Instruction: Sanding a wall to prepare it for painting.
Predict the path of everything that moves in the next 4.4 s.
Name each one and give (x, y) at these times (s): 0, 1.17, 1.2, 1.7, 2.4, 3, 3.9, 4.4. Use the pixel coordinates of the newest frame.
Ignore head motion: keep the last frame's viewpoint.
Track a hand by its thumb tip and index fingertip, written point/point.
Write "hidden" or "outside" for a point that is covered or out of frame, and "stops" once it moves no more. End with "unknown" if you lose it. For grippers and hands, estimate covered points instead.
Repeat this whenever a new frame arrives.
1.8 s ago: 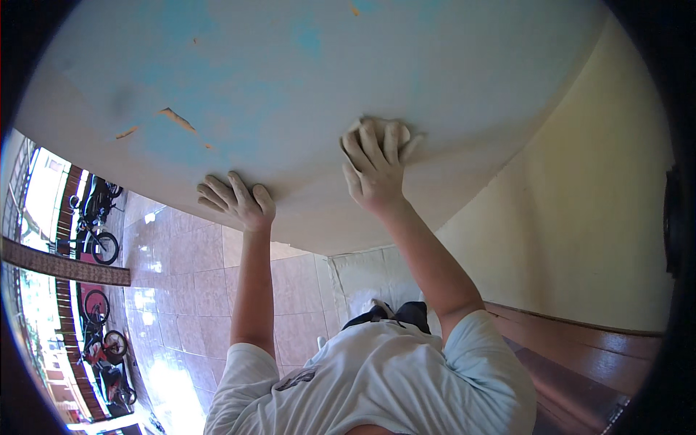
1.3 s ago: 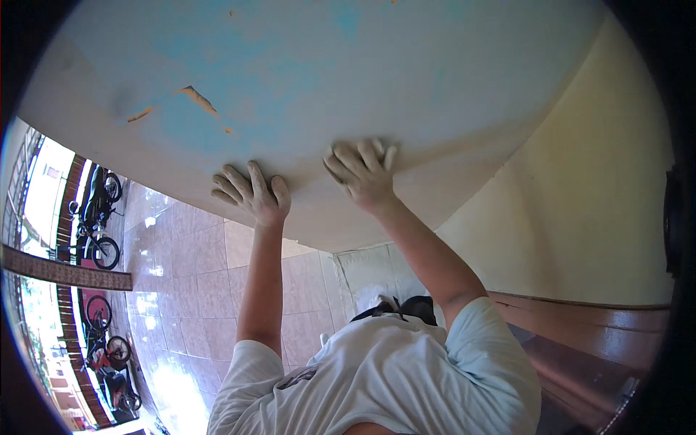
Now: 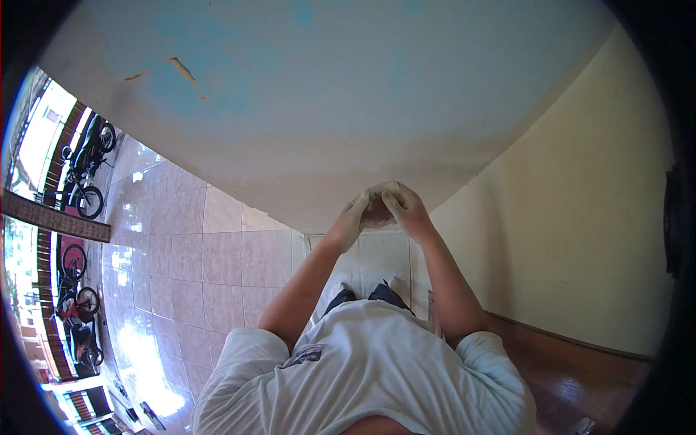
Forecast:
worn sandpaper sheet: (377, 207) (240, 145) (229, 132) (233, 112) (276, 109) hidden hidden hidden
left hand: (366, 190)/(388, 191) (248, 139)/(216, 123) (244, 133)/(211, 119) (261, 122)/(218, 102) (286, 109)/(261, 93) unknown
right hand: (383, 193)/(380, 193) (427, 116)/(451, 84) (426, 116)/(450, 84) (431, 112)/(449, 84) (412, 115)/(427, 86) unknown

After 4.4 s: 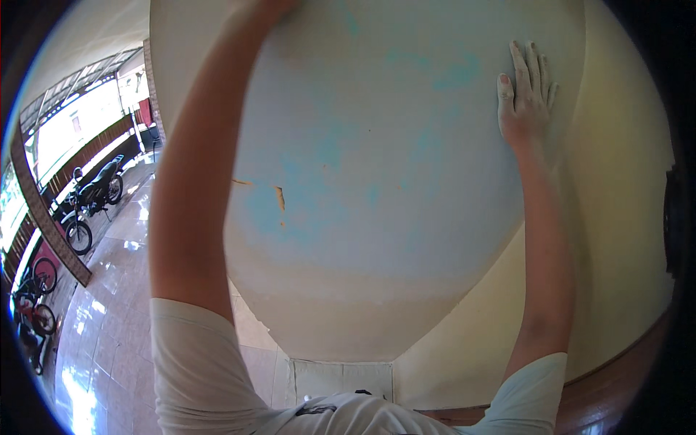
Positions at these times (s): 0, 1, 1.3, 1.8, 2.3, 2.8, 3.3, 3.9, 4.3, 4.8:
worn sandpaper sheet: hidden hidden hidden hidden hidden hidden (395, 38) (403, 50) (407, 58) (412, 68)
left hand: outside (527, 8)/outside outside outside outside (355, 35)/outside (371, 50)/(406, 20) (288, 12)/outside (341, 23)/outside (394, 75)/(418, 41)

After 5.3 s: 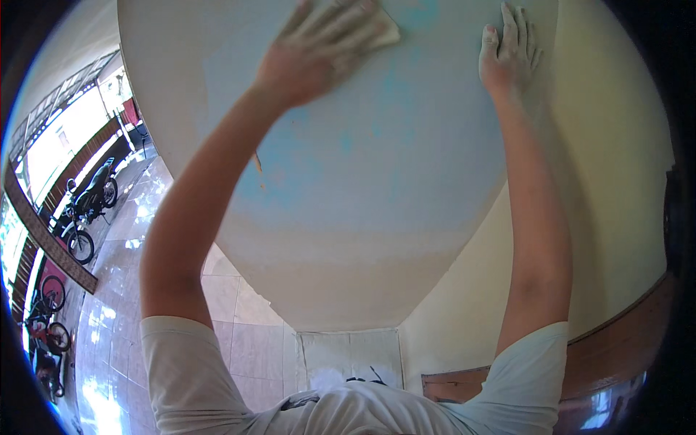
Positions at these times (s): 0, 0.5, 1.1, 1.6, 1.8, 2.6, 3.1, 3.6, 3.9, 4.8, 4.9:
worn sandpaper sheet: (378, 29) (430, 87) (416, 35) (402, 127) (317, 24) (285, 114) (253, 80) (274, 110) (279, 95) (340, 212) (334, 208)
left hand: (360, 47)/(388, 20) (415, 111)/(439, 86) (393, 41)/(417, 14) (388, 150)/(409, 127) (306, 52)/(321, 18) (294, 135)/(290, 108) (270, 104)/(260, 74) (283, 133)/(274, 104) (290, 120)/(282, 88) (340, 222)/(338, 199) (327, 219)/(329, 198)
right hand: (490, 28)/(506, 6) (494, 37)/(512, 15) (482, 106)/(497, 78) (472, 118)/(485, 90) (473, 125)/(488, 97) (477, 125)/(490, 98) (479, 128)/(492, 101) (480, 128)/(493, 101) (480, 129)/(494, 101) (474, 129)/(488, 102) (474, 129)/(488, 102)

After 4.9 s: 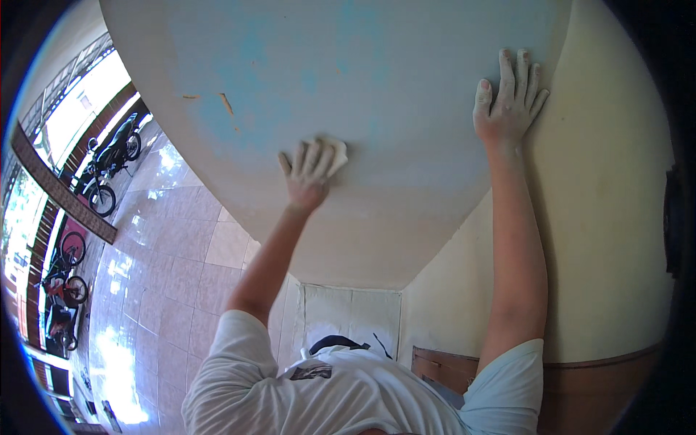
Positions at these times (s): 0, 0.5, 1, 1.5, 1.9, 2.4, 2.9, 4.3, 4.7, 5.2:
worn sandpaper sheet: (331, 156) (282, 178) (220, 128) (178, 80) (226, 132) (340, 236) (363, 246) (357, 228) (356, 236) (353, 237)
left hand: (324, 167)/(324, 145) (288, 185)/(275, 166) (242, 138)/(220, 117) (202, 97)/(181, 75) (254, 155)/(225, 131) (338, 252)/(336, 230) (357, 242)/(359, 235) (346, 221)/(345, 207) (356, 237)/(355, 217) (341, 231)/(347, 215)
right hand: (485, 78)/(503, 49) (483, 75)/(500, 46) (502, 105)/(521, 78) (418, 128)/(447, 98) (421, 167)/(444, 138) (397, 222)/(413, 198) (377, 252)/(374, 246) (367, 237)/(361, 233) (376, 228)/(365, 211) (365, 256)/(353, 238)

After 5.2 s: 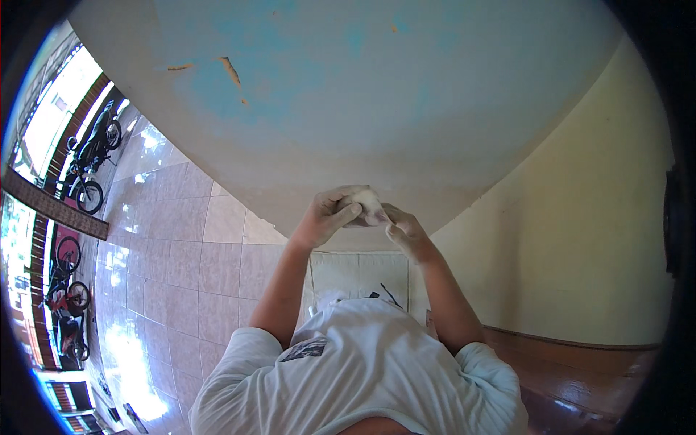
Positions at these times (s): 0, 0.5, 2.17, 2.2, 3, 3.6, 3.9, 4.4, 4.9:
worn sandpaper sheet: (368, 208) (368, 197) (478, 68) (503, 51) outside hidden hidden hidden hidden
left hand: (355, 202)/(359, 184) (365, 202)/(357, 177) (299, 104)/(278, 74) (297, 98)/(276, 68) outside unknown
right hand: (383, 228)/(366, 208) (395, 203)/(369, 184) (453, 74)/(469, 42) (464, 56)/(481, 23) unknown

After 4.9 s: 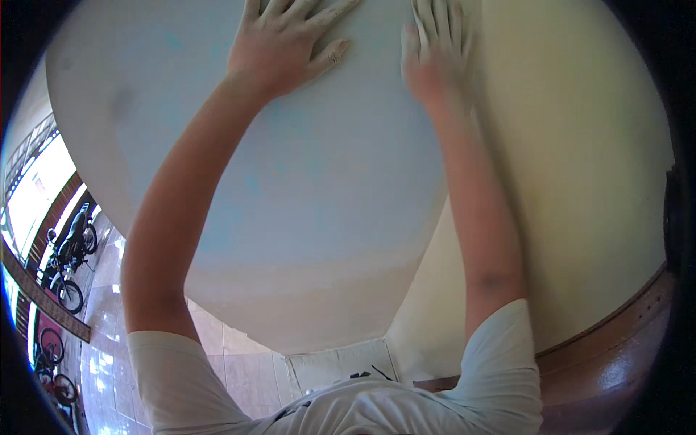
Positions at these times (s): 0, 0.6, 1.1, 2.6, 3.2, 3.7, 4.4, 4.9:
worn sandpaper sheet: (435, 22) (426, 200) (424, 68) hidden (426, 203) hidden hidden hidden
left hand: (352, 39)/outside (364, 10)/outside (360, 28)/outside (193, 57)/(191, 7) unknown
right hand: (411, 29)/outside (402, 207)/(411, 183) (391, 83)/(403, 44) outside (412, 212)/(414, 187) outside outside outside

